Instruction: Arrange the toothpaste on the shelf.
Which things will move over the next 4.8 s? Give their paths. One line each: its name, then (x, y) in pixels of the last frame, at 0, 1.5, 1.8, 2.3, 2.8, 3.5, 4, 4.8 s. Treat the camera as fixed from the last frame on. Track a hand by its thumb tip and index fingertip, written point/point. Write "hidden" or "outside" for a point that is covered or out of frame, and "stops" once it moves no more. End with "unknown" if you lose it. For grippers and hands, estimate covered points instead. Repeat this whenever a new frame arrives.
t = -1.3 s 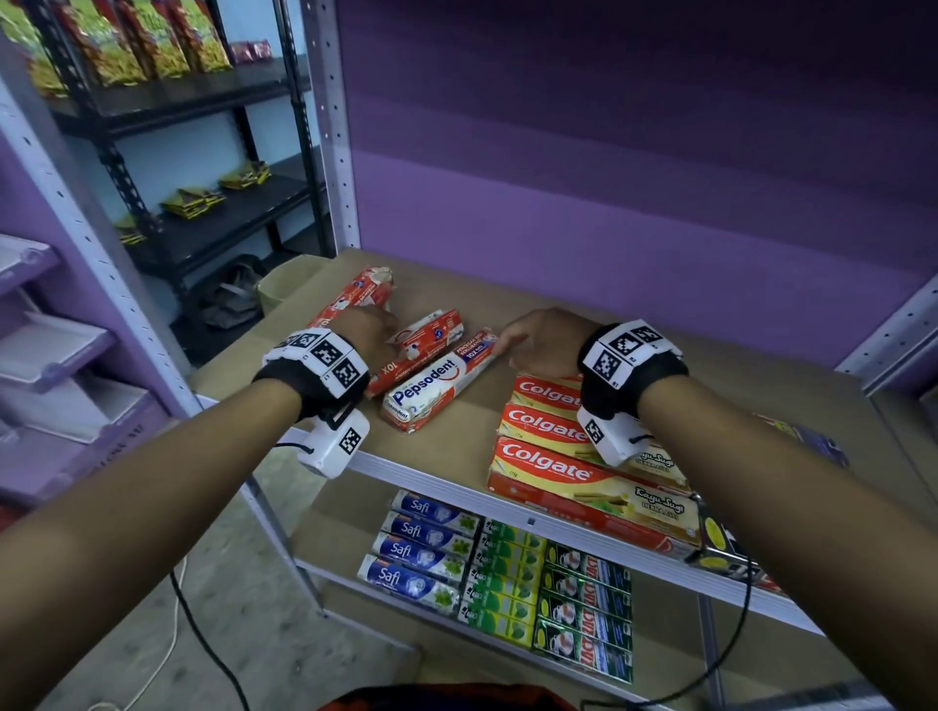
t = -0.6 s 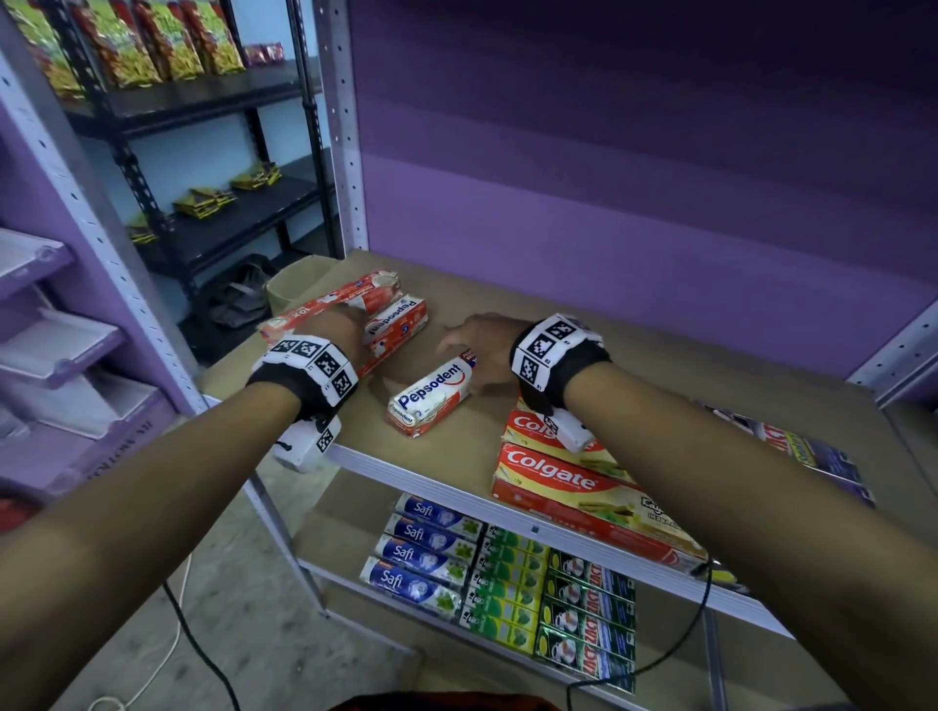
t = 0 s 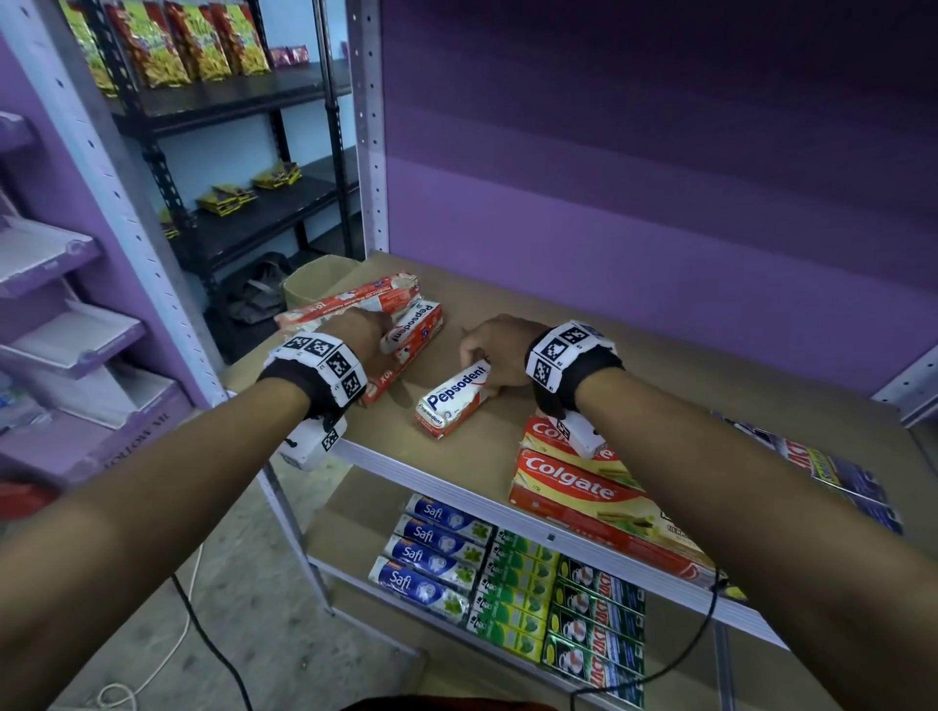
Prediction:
red and white Pepsodent toothpaste pack: (402, 346) (456, 394) (461, 398) (479, 375) (475, 370) (451, 363) (440, 365) (455, 369)
red and white Pepsodent toothpaste pack: (459, 394) (546, 306) (554, 309) (557, 302) (549, 272) (451, 297) (413, 312) (454, 332)
left hand: (404, 349)/(394, 319) (455, 368)/(452, 377) (442, 407)/(461, 388) (455, 368)/(470, 361) (428, 345)/(439, 333) (422, 361)/(406, 318) (423, 363)/(408, 317) (422, 354)/(426, 322)
right hand: (489, 392)/(472, 374) (543, 343)/(547, 317) (544, 342)/(549, 318) (551, 340)/(555, 316) (546, 316)/(551, 295) (475, 331)/(483, 318) (471, 348)/(475, 337) (501, 399)/(508, 377)

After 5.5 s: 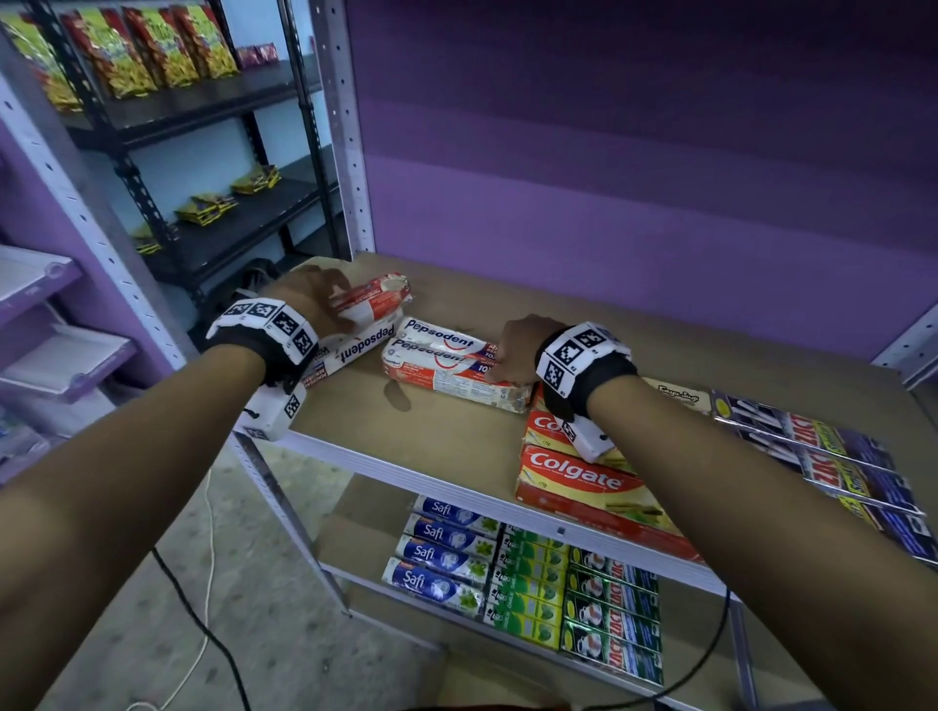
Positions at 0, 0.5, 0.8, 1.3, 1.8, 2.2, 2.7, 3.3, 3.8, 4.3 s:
red and white Pepsodent toothpaste pack: (352, 309) (352, 303) (389, 287) (438, 294) (451, 332) (426, 342) (435, 377) (437, 390) (446, 389) (445, 388)
white and blue Pepsodent toothpaste pack: (349, 352) (349, 352) hidden hidden hidden hidden (337, 342) (329, 363) (364, 402) (378, 407)
left hand: (354, 327)/(350, 289) (338, 329)/(348, 293) (386, 302)/(386, 262) (424, 318)/(421, 277) (435, 323)/(436, 284) (405, 333)/(404, 287) (335, 353)/(329, 322) (333, 391)/(310, 353) (402, 431)/(380, 417) (353, 388)/(329, 361)
right hand: (485, 374)/(518, 365) (480, 381)/(512, 364) (452, 311)/(460, 301) (466, 269)/(474, 242) (459, 306)/(468, 269) (439, 394)/(445, 363) (472, 407)/(472, 381) (473, 424)/(479, 395) (463, 406)/(485, 379) (459, 384)/(469, 334)

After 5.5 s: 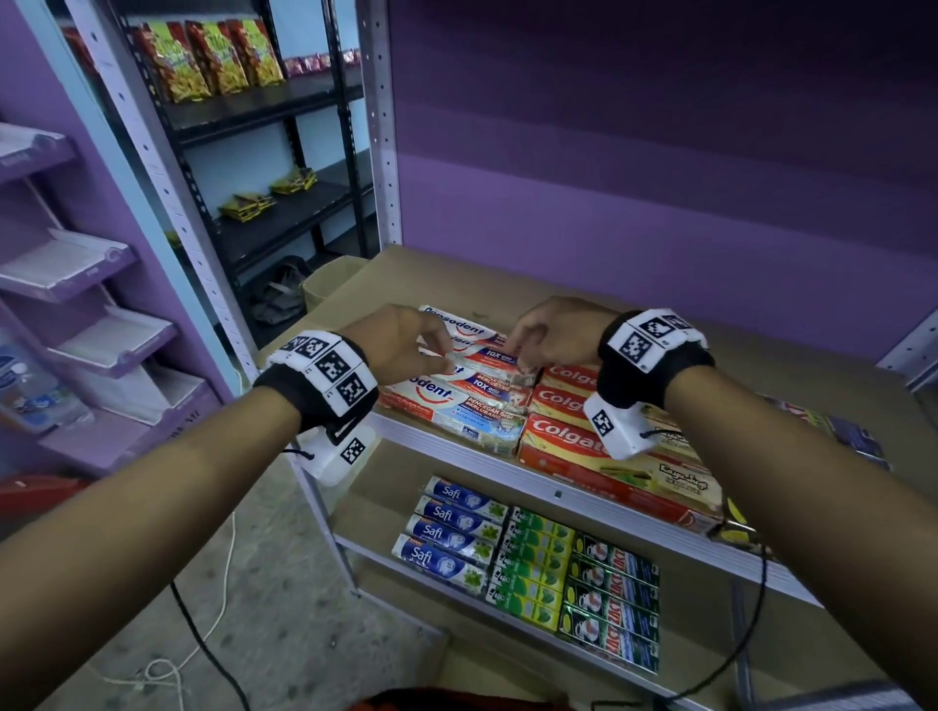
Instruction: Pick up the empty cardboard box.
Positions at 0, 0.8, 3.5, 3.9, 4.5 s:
red and white Pepsodent toothpaste pack: (469, 383) (452, 366) hidden hidden hidden
empty brown cardboard box: (489, 648) (489, 648) outside outside outside
left hand: (453, 366)/(448, 356) (528, 637)/(520, 645) unknown
right hand: (517, 362)/(503, 354) (574, 683)/(574, 693) outside unknown

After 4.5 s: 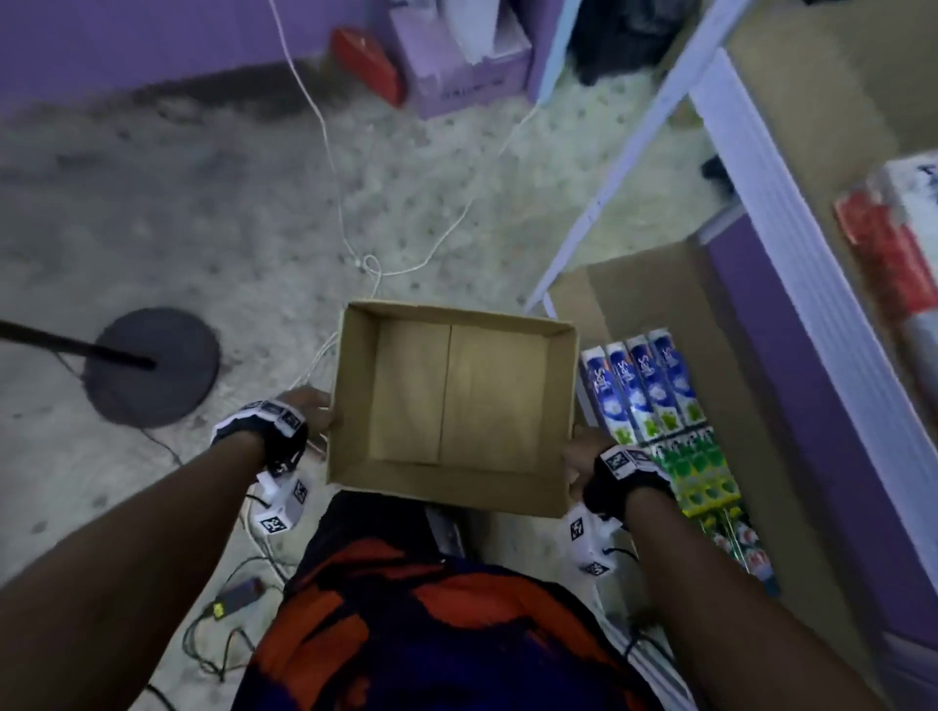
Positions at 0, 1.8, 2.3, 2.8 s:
empty brown cardboard box: (453, 406) (443, 365) (454, 366) (462, 367)
left hand: (334, 423)/(338, 432) (367, 405)/(370, 402) unknown
right hand: (562, 451)/(568, 441) (518, 363)/(514, 370) unknown

